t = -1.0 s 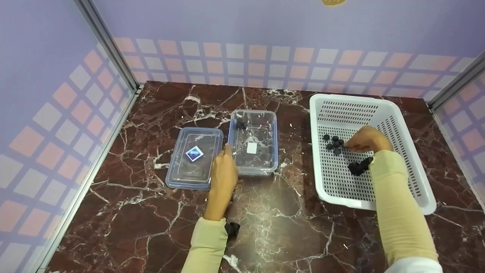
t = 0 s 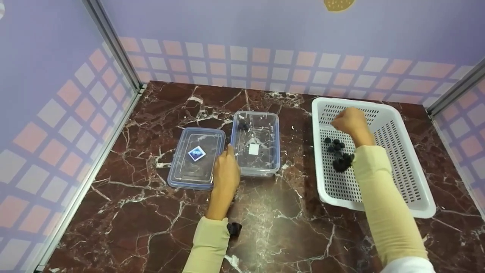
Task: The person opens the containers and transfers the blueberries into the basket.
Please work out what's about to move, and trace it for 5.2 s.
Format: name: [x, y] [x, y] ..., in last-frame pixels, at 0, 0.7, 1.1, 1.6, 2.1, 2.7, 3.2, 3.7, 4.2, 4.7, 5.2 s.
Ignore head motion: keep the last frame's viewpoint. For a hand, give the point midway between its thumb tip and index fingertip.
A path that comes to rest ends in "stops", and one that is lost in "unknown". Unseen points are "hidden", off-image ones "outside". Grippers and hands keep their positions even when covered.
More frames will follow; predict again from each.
dark blueberry: [246, 128] [246, 128] [246, 128] [246, 128] [246, 128] [246, 129] [247, 129] [250, 122] [268, 112] [309, 115] [333, 138]
right hand: [334, 124] [279, 114] [261, 120] [251, 123] [247, 123] [247, 125] [248, 126] [249, 120] [267, 111] [305, 114] [332, 137]

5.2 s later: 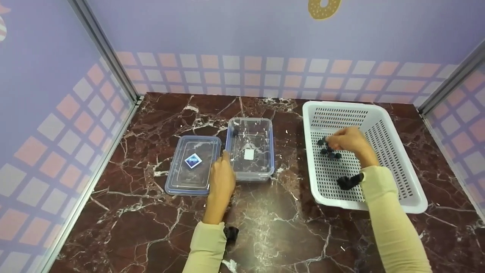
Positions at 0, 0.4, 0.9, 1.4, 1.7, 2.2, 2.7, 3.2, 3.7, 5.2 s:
dark blueberry: [324, 140] [326, 163] stops
dark blueberry: [236, 133] [236, 133] [236, 133] [236, 133] [236, 133] [236, 133] [236, 133] [234, 135] [253, 123] hidden
right hand: [324, 139] [325, 160] [316, 130] [278, 115] [257, 119] [243, 126] [237, 132] [234, 133] [251, 121] unknown

